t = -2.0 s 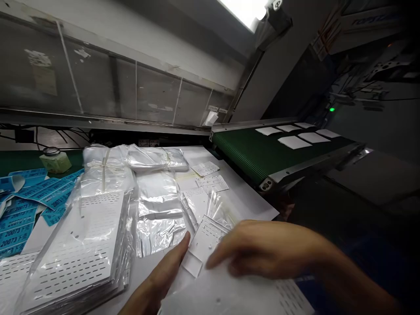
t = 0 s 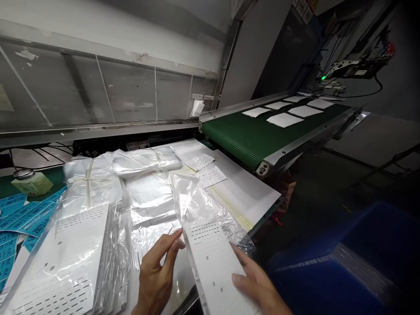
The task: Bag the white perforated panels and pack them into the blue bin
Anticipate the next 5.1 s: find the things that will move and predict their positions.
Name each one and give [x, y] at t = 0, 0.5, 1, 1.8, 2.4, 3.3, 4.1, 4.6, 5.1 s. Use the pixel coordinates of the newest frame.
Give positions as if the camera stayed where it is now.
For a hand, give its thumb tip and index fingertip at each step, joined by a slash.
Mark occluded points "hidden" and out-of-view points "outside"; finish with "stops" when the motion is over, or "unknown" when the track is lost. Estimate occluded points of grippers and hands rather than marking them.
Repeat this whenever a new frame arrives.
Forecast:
white perforated panel pair: [217, 267] [196, 256] [174, 248] [175, 248] [174, 248] [174, 253] [175, 253] [171, 255] [193, 259]
clear plastic bag: [197, 210] [194, 226] [174, 230] [177, 231] [174, 238] [176, 244] [175, 253] [173, 254] [195, 256]
left hand: [181, 241]/[183, 228] [166, 236]/[172, 231] [159, 250]/[154, 238] [155, 256]/[152, 237] [156, 273]/[157, 255] [168, 260]/[151, 236] [169, 261]/[164, 249] [158, 243]/[168, 241] [182, 263]/[192, 252]
right hand: [238, 272]/[224, 243] [210, 264]/[217, 235] [196, 243]/[198, 220] [202, 234]/[201, 231] [191, 256]/[192, 219] [177, 268]/[175, 251] [175, 273]/[176, 256] unknown

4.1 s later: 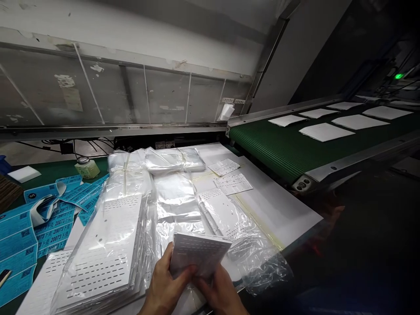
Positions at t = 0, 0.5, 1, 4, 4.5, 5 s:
white perforated panel pair: [198, 255] [195, 255] [219, 265] hidden hidden hidden
clear plastic bag: [198, 255] [197, 255] [221, 262] hidden hidden hidden
white perforated panel: [287, 120] [287, 120] [287, 120] [287, 120] [263, 154] [213, 225]
left hand: [194, 261]/[188, 248] [185, 240]/[192, 241] [210, 266]/[216, 257] unknown

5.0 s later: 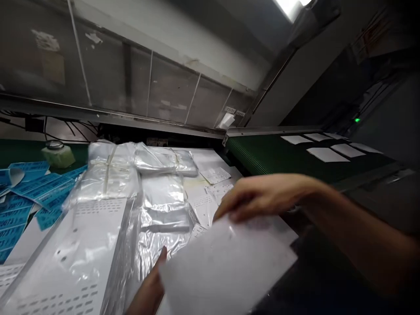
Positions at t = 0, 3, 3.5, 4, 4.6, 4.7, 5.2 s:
white perforated panel: [226, 264] hidden hidden outside [201, 274] [195, 271] [241, 281]
clear plastic bag: hidden [168, 235] [176, 232] [174, 249] [187, 277] [188, 276] [177, 262]

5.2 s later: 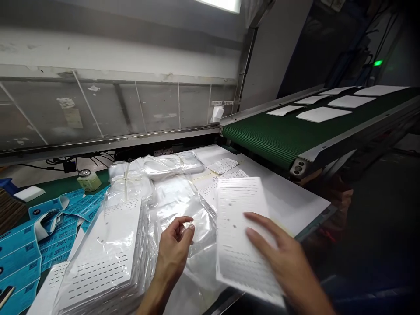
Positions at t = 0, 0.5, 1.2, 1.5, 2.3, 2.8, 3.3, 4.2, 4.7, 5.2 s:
white perforated panel: [246, 236] [223, 237] [185, 239] [196, 196] [190, 226] [196, 234] [200, 237] [197, 239] [200, 241] [200, 300]
clear plastic bag: [187, 232] [184, 235] [181, 227] [195, 190] [190, 223] [196, 226] [199, 230] [195, 237] [199, 241] [199, 296]
left hand: [195, 226]/[195, 221] [180, 218]/[187, 213] [156, 224]/[151, 221] [170, 208]/[156, 187] [179, 222]/[171, 208] [178, 237]/[176, 224] [186, 239]/[181, 226] [184, 241]/[177, 227] [176, 226]/[188, 223] [184, 289]/[198, 288]

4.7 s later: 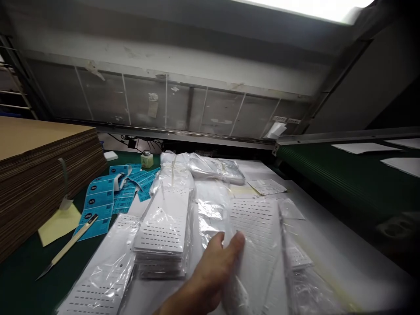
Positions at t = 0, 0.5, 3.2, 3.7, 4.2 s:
white perforated panel: [256, 254] [251, 309] hidden hidden hidden
clear plastic bag: [256, 254] [251, 303] hidden hidden hidden
white perforated panel: [361, 148] [361, 148] [339, 141] [332, 124] [284, 259]
left hand: [238, 230]/[238, 231] [242, 289]/[246, 297] unknown

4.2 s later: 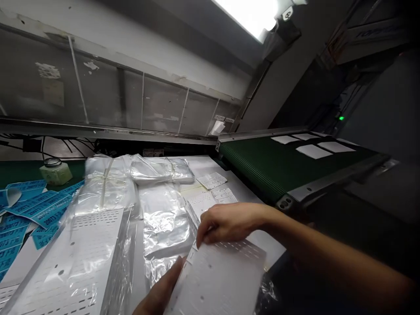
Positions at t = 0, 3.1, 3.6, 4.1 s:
white perforated panel: [220, 280] hidden hidden outside
clear plastic bag: hidden [171, 252] [170, 258] [168, 266]
left hand: [184, 252]/[203, 249] [198, 274]/[197, 281] [193, 273]/[194, 269] [190, 272]/[189, 260]

